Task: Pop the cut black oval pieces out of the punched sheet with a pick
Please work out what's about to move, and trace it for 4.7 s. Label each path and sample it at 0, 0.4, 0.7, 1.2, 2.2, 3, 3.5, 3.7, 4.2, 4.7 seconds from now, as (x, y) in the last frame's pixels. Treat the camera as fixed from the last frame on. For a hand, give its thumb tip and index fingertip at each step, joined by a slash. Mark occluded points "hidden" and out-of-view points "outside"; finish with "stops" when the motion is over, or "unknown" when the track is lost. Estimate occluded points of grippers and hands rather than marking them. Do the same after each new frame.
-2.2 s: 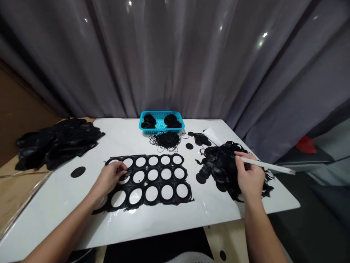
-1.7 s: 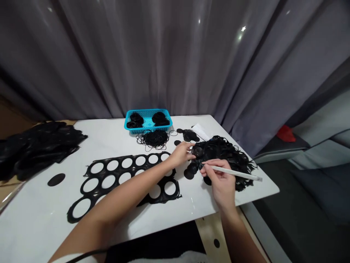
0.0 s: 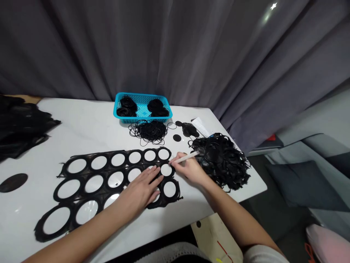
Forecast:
white pick tool: (184, 158) (181, 170) (178, 177) (198, 159) (190, 185) (173, 197) (173, 190) (183, 159) (167, 174) (168, 160)
bunch of thin black rubber rings: hidden hidden hidden (183, 163) hidden hidden hidden (171, 162) (152, 174) (151, 168)
left hand: (158, 187)/(164, 176) (159, 192)/(165, 180) (159, 192)/(166, 179) (161, 204)/(168, 189) (160, 215)/(169, 202) (149, 227)/(156, 209) (147, 226)/(156, 210) (146, 230)/(156, 212) (149, 205)/(153, 186) (149, 205)/(152, 187)
right hand: (174, 161)/(175, 165) (169, 174)/(169, 176) (168, 180)/(165, 181) (187, 161)/(187, 164) (188, 179)/(183, 178) (159, 204)/(159, 209) (167, 185)/(164, 187) (173, 160)/(172, 163) (154, 180)/(154, 183) (166, 160)/(163, 162)

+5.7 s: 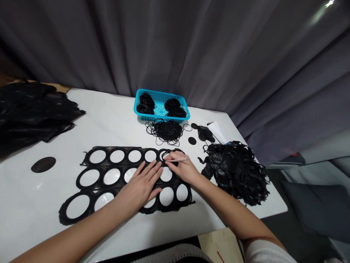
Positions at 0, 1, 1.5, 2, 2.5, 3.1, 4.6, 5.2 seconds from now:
white pick tool: (176, 160) (163, 157) (162, 162) (165, 167) (163, 180) (186, 152) (167, 221) (166, 174)
bunch of thin black rubber rings: (165, 156) (150, 157) (152, 153) (149, 172) (148, 177) (173, 150) (149, 205) (148, 180)
left hand: (162, 187)/(165, 170) (148, 184)/(150, 167) (148, 184)/(149, 167) (144, 202)/(148, 184) (143, 206)/(148, 188) (142, 207)/(148, 189) (141, 235)/(151, 216) (138, 240)/(144, 219)
right hand: (166, 164)/(165, 166) (152, 162)/(153, 164) (160, 154)/(158, 154) (152, 173)/(154, 176) (150, 184)/(152, 189) (174, 151)/(174, 155) (151, 220)/(150, 224) (152, 180)/(156, 185)

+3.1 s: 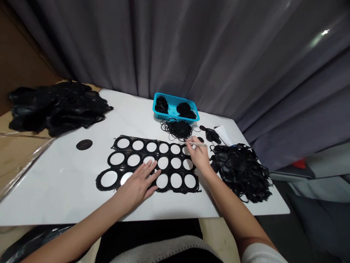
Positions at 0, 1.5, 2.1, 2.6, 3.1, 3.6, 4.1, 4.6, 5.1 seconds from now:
white pick tool: (196, 144) (177, 197) (179, 158) (161, 185) (156, 207) (164, 155) (160, 164) (177, 133) (162, 145)
bunch of thin black rubber rings: (185, 142) (163, 183) (164, 162) (145, 184) (145, 184) (149, 160) (147, 163) (167, 135) (150, 148)
left hand: (157, 185)/(162, 172) (156, 206)/(164, 192) (153, 209)/(158, 194) (143, 212)/(146, 195) (143, 211)/(146, 195) (144, 191)/(146, 177) (144, 188)/(147, 173) (145, 186)/(147, 174) (148, 170)/(148, 157)
right hand: (186, 143)/(185, 146) (164, 194)/(163, 197) (167, 163)/(170, 167) (149, 191)/(149, 194) (149, 194)/(145, 195) (154, 161)/(157, 164) (149, 169)/(151, 172) (168, 135)/(168, 139) (151, 151)/(153, 152)

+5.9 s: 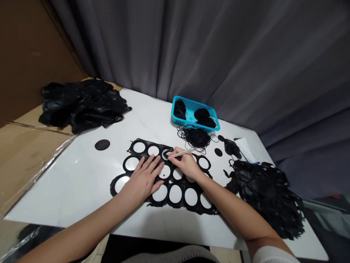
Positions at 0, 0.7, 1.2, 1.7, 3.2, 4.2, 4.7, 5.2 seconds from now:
white pick tool: (181, 153) (174, 170) (183, 153) (184, 154) (185, 129) (162, 164) (180, 137) (174, 160)
bunch of thin black rubber rings: (167, 154) (167, 154) (168, 153) (168, 152) (173, 133) (152, 152) (163, 150) (155, 170)
left hand: (163, 179)/(165, 163) (163, 178)/(165, 163) (165, 178)/(165, 162) (167, 178)/(168, 162) (164, 181)/(165, 163) (153, 177)/(151, 161) (153, 171)/(151, 152) (151, 167)/(157, 147)
right hand: (169, 156)/(172, 159) (167, 164)/(165, 165) (171, 157)/(173, 159) (171, 157)/(173, 159) (175, 134)/(178, 137) (153, 161)/(152, 163) (165, 146)/(173, 147) (163, 175)/(170, 169)

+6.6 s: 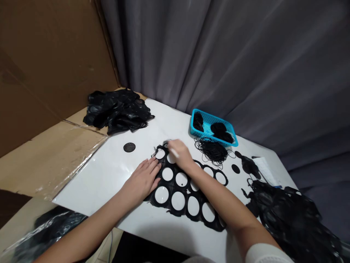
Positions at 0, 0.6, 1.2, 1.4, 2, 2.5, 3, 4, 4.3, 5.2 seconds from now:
white pick tool: (173, 151) (172, 157) (167, 168) (168, 168) (192, 137) (207, 163) (210, 183) (184, 175) (184, 177) (195, 159)
bunch of thin black rubber rings: (166, 143) (159, 162) (154, 168) (154, 168) (183, 134) (181, 173) (190, 187) (170, 177) (170, 177) (179, 167)
left hand: (160, 177)/(163, 166) (152, 192)/(154, 179) (152, 195)/(154, 179) (153, 195)/(154, 179) (151, 193)/(153, 180) (181, 177)/(181, 152) (188, 187)/(192, 162) (162, 201)/(169, 187) (162, 201)/(169, 187) (159, 208)/(165, 196)
right hand: (171, 146)/(171, 149) (158, 166)/(166, 166) (155, 176)/(161, 178) (155, 175)/(161, 178) (179, 140)/(183, 144) (189, 174)/(195, 172) (201, 199)/(201, 192) (170, 180)/(174, 182) (169, 181)/(173, 184) (181, 165)/(187, 167)

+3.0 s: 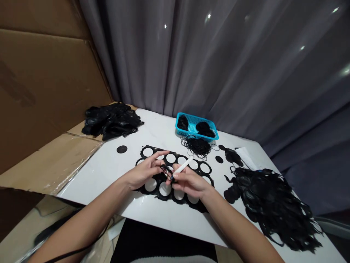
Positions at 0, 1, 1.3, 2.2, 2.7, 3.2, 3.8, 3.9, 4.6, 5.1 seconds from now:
white pick tool: (183, 166) (168, 167) (168, 169) (176, 152) (165, 181) (164, 186) (172, 161) (182, 150) (150, 179) (149, 182)
bunch of thin black rubber rings: (167, 172) (156, 170) (156, 170) (163, 161) (152, 185) (151, 185) (167, 156) (175, 148) (137, 181) (136, 181)
left hand: (165, 171)/(170, 154) (151, 192)/(157, 180) (151, 191)/(157, 179) (147, 196)/(152, 186) (146, 209)/(150, 196) (145, 209)/(151, 196) (145, 207)/(151, 197) (145, 207)/(151, 198) (134, 207)/(139, 194) (134, 206)/(138, 193)
right hand: (173, 177)/(178, 175) (156, 172)/(160, 174) (156, 173)/(159, 176) (164, 159)/(171, 160) (152, 191)/(158, 193) (151, 192)/(157, 195) (169, 162)/(168, 167) (171, 152)/(174, 156) (137, 188)/(143, 191) (137, 188)/(142, 192)

